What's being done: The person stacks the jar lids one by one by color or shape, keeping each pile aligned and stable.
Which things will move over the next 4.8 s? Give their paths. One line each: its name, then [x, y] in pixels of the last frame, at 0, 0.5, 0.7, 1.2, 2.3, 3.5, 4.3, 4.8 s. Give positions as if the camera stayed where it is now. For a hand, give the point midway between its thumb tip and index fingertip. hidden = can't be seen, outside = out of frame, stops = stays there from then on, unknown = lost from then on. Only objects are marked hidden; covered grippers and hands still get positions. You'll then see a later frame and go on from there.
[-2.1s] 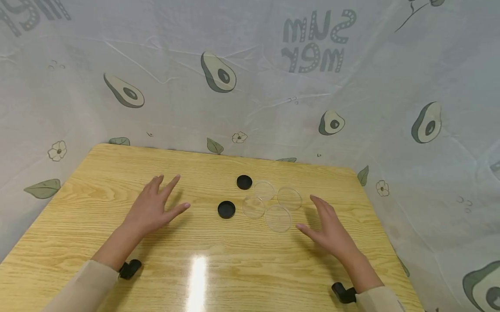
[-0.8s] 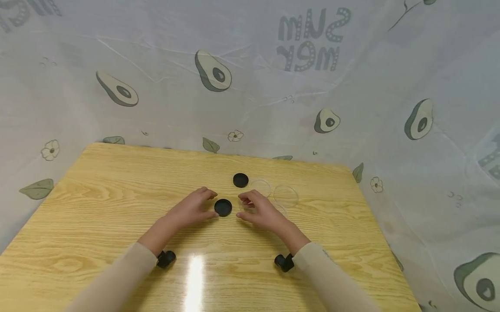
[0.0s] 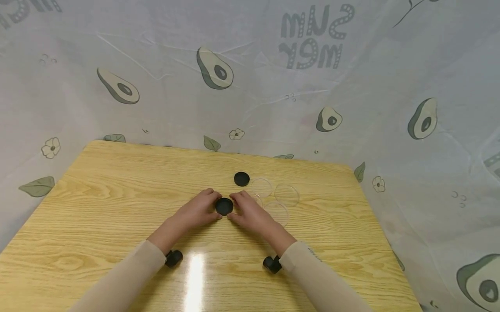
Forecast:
black jar lid: [224, 206] [224, 206] [223, 206] [224, 206] [201, 213] [191, 215] stops
left hand: [227, 208] [227, 207] [227, 208] [227, 209] [205, 214] [195, 217] stops
right hand: [233, 205] [230, 206] [230, 207] [229, 207] [208, 214] [198, 216] [197, 216] [215, 199]

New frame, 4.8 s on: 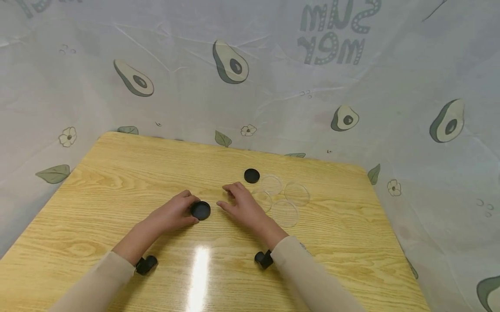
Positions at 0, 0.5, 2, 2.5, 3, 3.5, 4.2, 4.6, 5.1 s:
black jar lid: [252, 176] [252, 176] [252, 176] [251, 176] [251, 177] [242, 180] [215, 196] [208, 204] [204, 207]
right hand: [225, 195] [248, 175] [254, 173] [255, 174] [254, 174] [245, 179] [218, 196] [211, 204] [208, 206]

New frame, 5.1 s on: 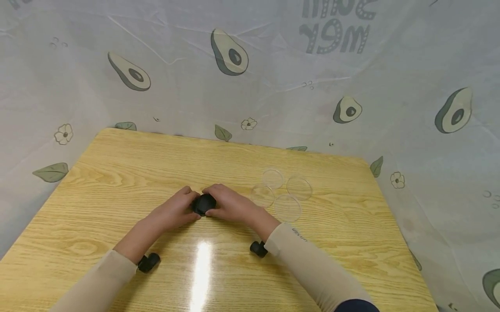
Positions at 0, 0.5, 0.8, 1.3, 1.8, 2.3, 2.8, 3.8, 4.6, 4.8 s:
right hand: [209, 203] [206, 203] [206, 203] [205, 204] [207, 204] [206, 204] [207, 204] [257, 191] [265, 194] [265, 194]

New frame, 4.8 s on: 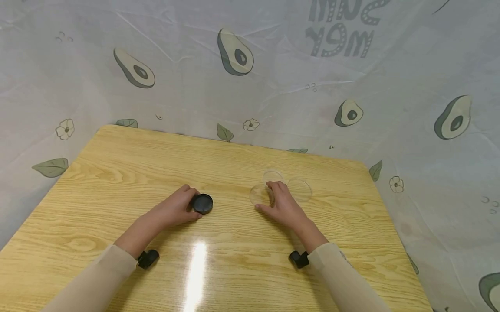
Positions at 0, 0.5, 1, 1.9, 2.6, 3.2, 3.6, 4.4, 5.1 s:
clear round plastic lid: [262, 196] [259, 195] [259, 195] [256, 212] stops
right hand: [266, 195] [265, 195] [265, 195] [262, 212] [260, 213] [261, 212] [266, 202] [277, 177] [279, 177]

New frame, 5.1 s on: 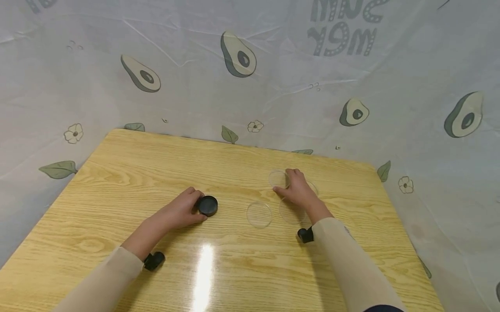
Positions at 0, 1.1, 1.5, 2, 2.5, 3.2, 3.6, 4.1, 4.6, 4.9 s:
clear round plastic lid: [280, 180] [278, 180] [275, 185] [269, 200] [263, 211] stops
right hand: [284, 178] [283, 179] [281, 184] [274, 199] [268, 210] [265, 212] [265, 213] [265, 212] [266, 212] [269, 208]

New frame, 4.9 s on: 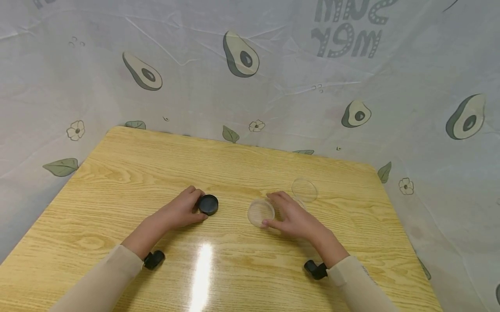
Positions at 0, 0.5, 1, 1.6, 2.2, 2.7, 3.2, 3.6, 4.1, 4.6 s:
large clear round plastic lid: [305, 191] [305, 191] [305, 191] [304, 189] [303, 187] [303, 185] [303, 185] [306, 186] [316, 195] [319, 206]
right hand: [270, 208] [296, 193] [314, 186] [311, 186] [311, 186] [310, 189] [310, 187] [313, 188] [324, 195] [328, 207]

